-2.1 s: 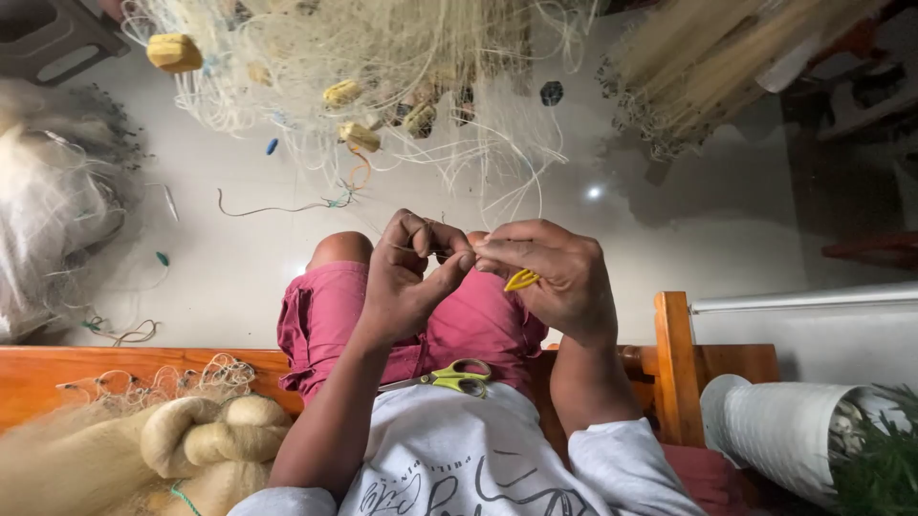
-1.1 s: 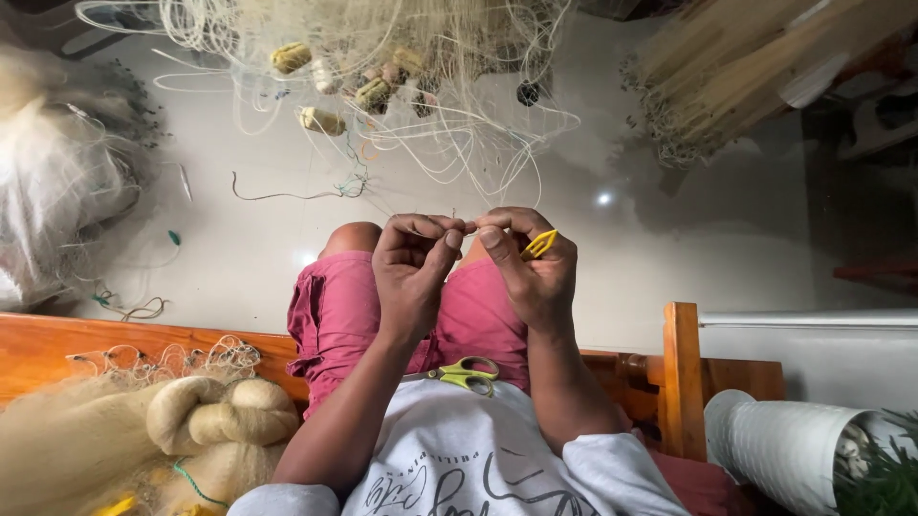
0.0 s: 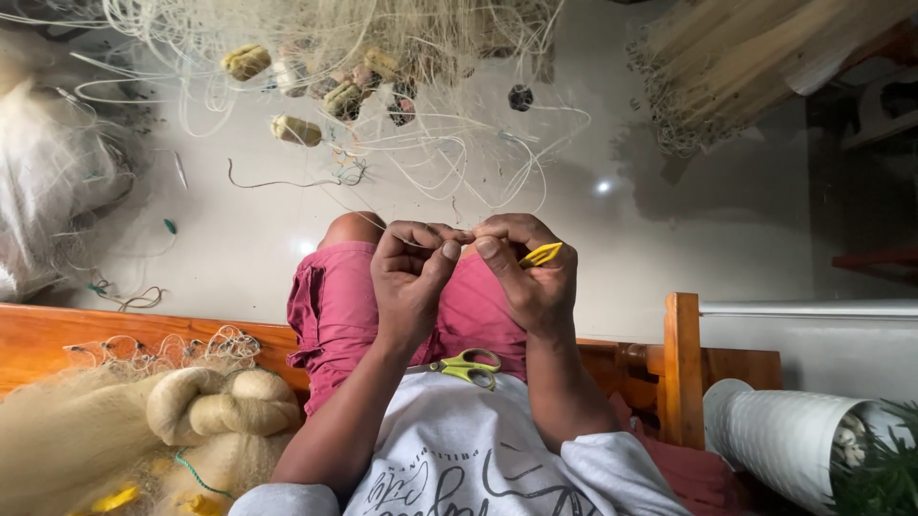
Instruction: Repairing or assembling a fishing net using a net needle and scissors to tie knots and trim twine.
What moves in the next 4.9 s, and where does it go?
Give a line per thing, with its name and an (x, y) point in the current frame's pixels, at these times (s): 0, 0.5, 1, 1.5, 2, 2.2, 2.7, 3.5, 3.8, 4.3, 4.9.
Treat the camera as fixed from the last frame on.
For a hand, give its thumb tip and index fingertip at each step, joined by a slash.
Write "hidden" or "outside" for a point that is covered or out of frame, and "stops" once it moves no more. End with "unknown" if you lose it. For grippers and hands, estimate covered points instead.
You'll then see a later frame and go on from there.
yellow netting needle: (542, 255) (544, 257) (524, 227) (459, 241) (456, 360) (486, 299) (526, 256) (527, 273) (495, 259) (554, 284) (537, 436)
nylon fishing net with floats and cords: (359, 50) (395, 50) (393, 43) (360, 44) (354, 47) (358, 41) (395, 38) (414, 63) (400, 63) (379, 64) (363, 33)
left hand: (455, 246)/(435, 244) (455, 242)/(434, 242) (451, 236)/(426, 235) (468, 248)/(442, 241) (472, 239)/(447, 242) (468, 241)/(441, 244) (480, 243)/(453, 244) (473, 239)/(450, 241) (476, 251)/(453, 251) (456, 242)/(437, 238) (434, 225)/(420, 218)
right hand: (479, 238)/(482, 234) (480, 239)/(483, 235) (497, 219)/(497, 192) (462, 247)/(449, 217) (439, 383)/(438, 384) (487, 309)/(476, 293) (531, 265)/(551, 237) (506, 270)/(486, 269) (469, 254)/(469, 273) (567, 292)/(521, 265) (527, 445)/(496, 422)

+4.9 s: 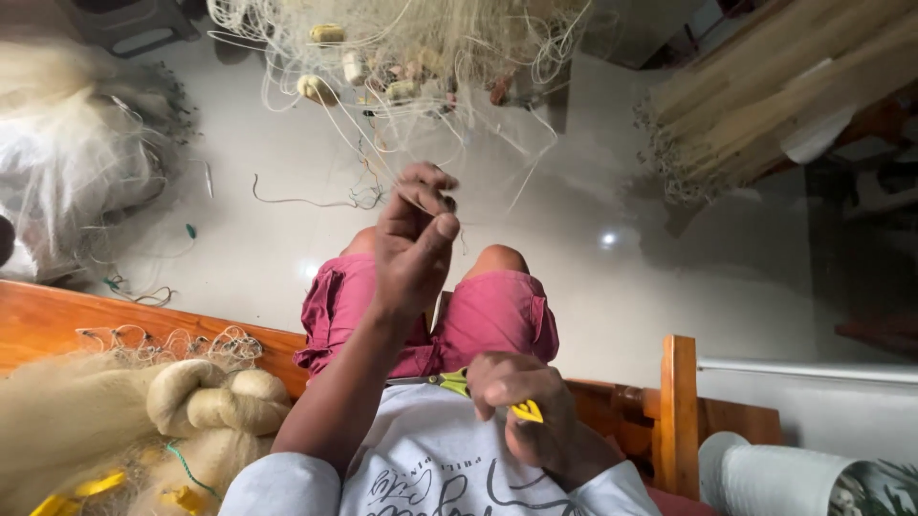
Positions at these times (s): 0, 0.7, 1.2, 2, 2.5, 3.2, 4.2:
yellow netting needle: (526, 410) (501, 422) (477, 444) (507, 434) (516, 228) (506, 200) (514, 270)
nylon fishing net with floats and cords: (409, 54) (412, 27) (404, 32) (392, 58) (395, 51) (416, 16) (425, 66)
left hand: (450, 220)/(438, 214) (414, 193)/(407, 187) (398, 216)/(390, 212) (425, 273)/(415, 244) (443, 270)/(418, 241) (449, 198)/(460, 202) (465, 256)/(452, 248)
right hand: (517, 418)/(490, 395) (491, 419)/(469, 406) (489, 448)/(444, 430) (503, 443)/(476, 439) (481, 232)/(483, 217) (481, 220)/(475, 212) (472, 267)/(463, 283)

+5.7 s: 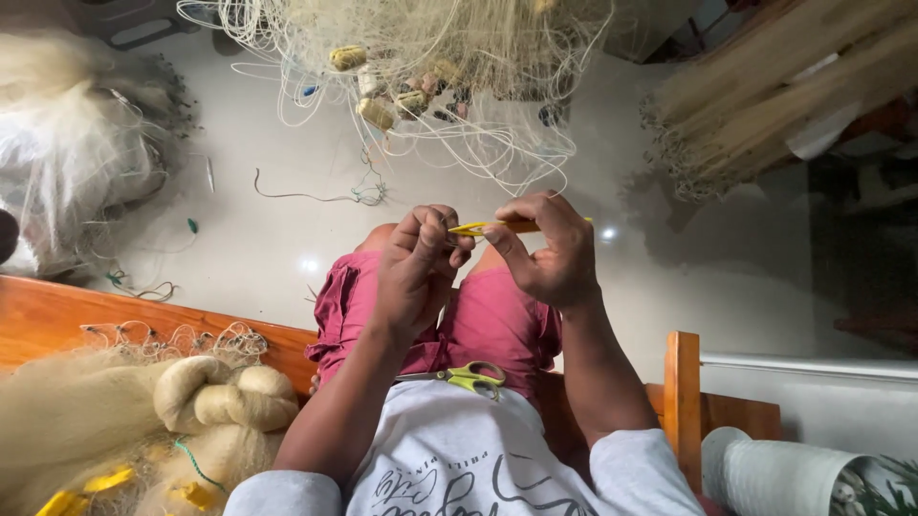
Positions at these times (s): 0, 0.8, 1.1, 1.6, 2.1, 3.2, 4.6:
yellow netting needle: (516, 225) (473, 327) (590, 349) (558, 344) (554, 255) (530, 175) (510, 228)
nylon fishing net with floats and cords: (427, 64) (434, 65) (445, 79) (443, 87) (447, 68) (442, 50) (429, 55)
left hand: (431, 222)/(438, 232) (457, 254)/(465, 240) (477, 250)/(457, 242) (469, 255)/(448, 244) (468, 222)/(444, 230) (493, 229)/(499, 238) (488, 245)/(434, 238)
right hand: (485, 227)/(497, 215) (466, 389)/(457, 398) (617, 387)/(595, 381) (512, 347)/(497, 336) (549, 251)/(529, 237) (524, 187)/(530, 173) (493, 223)/(503, 211)

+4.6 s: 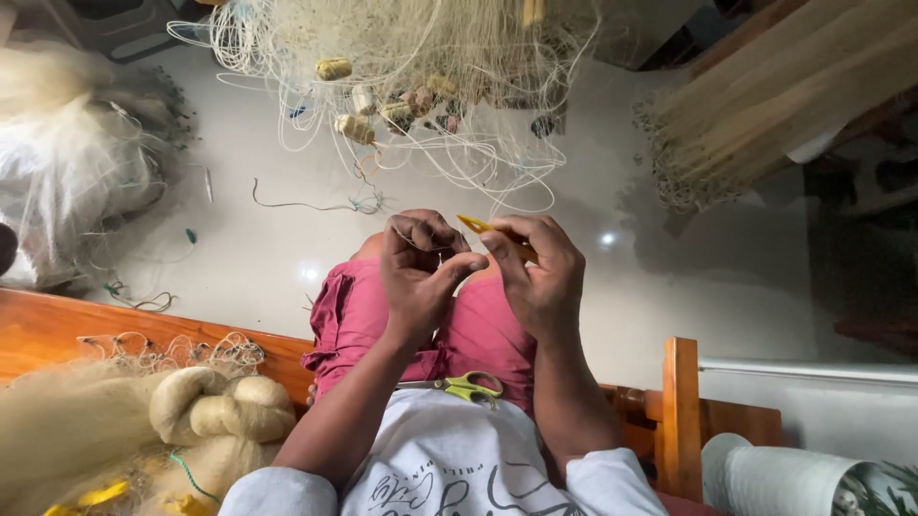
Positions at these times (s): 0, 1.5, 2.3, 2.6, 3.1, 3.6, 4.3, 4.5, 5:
yellow netting needle: (499, 238) (541, 385) (507, 336) (492, 403) (505, 217) (432, 219) (640, 378) (529, 332) (520, 219)
nylon fishing net with floats and cords: (416, 69) (437, 84) (415, 91) (404, 89) (407, 85) (416, 72) (442, 77) (436, 83) (423, 86)
left hand: (479, 255)/(424, 249) (435, 249)/(428, 252) (436, 253)/(413, 258) (441, 257)/(406, 256) (376, 224)/(368, 244) (411, 220)/(403, 237) (447, 220)/(436, 235) (469, 228)/(428, 248) (448, 249)/(425, 232)
right hand: (482, 234)/(492, 221) (528, 395)/(524, 376) (504, 343)/(491, 331) (491, 406)/(471, 396) (463, 230)/(453, 217) (442, 249)/(450, 199) (646, 388)/(645, 374) (526, 345)/(517, 335) (480, 210)/(473, 210)

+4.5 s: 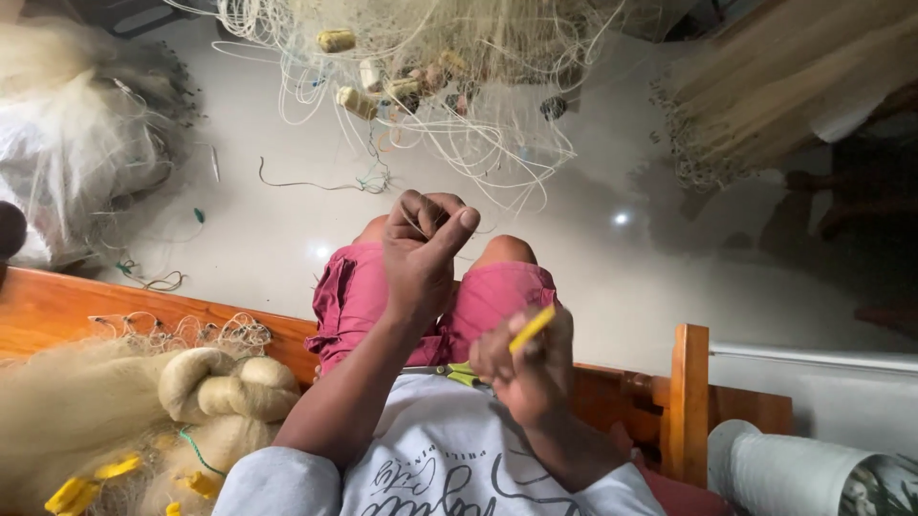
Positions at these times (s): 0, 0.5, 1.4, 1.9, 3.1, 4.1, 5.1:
yellow netting needle: (529, 330) (524, 208) (509, 228) (538, 310) (489, 187) (484, 197) (496, 385)
nylon fishing net with floats and cords: (433, 60) (419, 63) (427, 57) (441, 69) (395, 74) (401, 53) (440, 57)
left hand: (469, 218)/(425, 239) (447, 239)/(423, 221) (404, 220)/(411, 219) (420, 227)/(398, 229) (390, 246)/(385, 246) (422, 240)/(422, 225) (413, 220)/(415, 215)
right hand: (526, 343)/(516, 333) (481, 198)/(473, 198) (486, 207)/(474, 207) (570, 302)/(545, 274) (459, 193)/(467, 192) (460, 234)/(485, 206) (473, 397)/(478, 394)

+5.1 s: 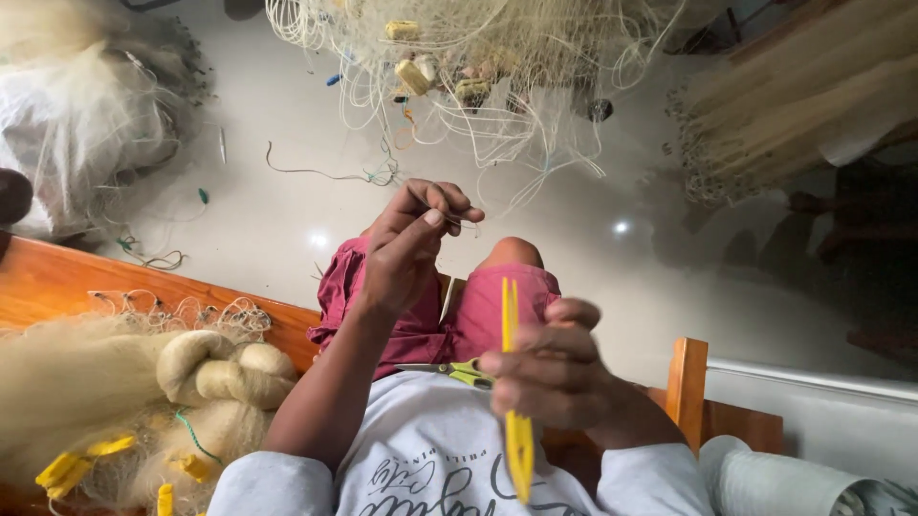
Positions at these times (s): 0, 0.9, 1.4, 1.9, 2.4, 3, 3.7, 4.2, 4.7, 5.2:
yellow netting needle: (516, 387) (519, 218) (570, 271) (651, 238) (558, 298) (436, 334) (519, 195) (502, 175) (453, 282) hidden
nylon fishing net with floats and cords: (480, 54) (437, 64) (445, 67) (453, 68) (452, 80) (449, 96) (445, 92) (454, 80) (457, 96) (414, 113)
left hand: (439, 216)/(441, 211) (441, 239)/(424, 235) (449, 231)/(433, 232) (442, 235)/(427, 230) (436, 237)/(413, 236) (436, 243)/(415, 242) (410, 212)/(405, 228) (408, 202)/(411, 214) (429, 226)/(431, 232) (425, 225)/(430, 234)
right hand: (491, 398)/(498, 395) (487, 231)/(484, 222) (539, 289)/(534, 253) (631, 258)/(615, 234) (547, 334)/(528, 321) (435, 353)/(422, 334) (489, 209)/(460, 195) (474, 190)/(461, 176) (465, 281)/(438, 268) (475, 89)/(490, 144)

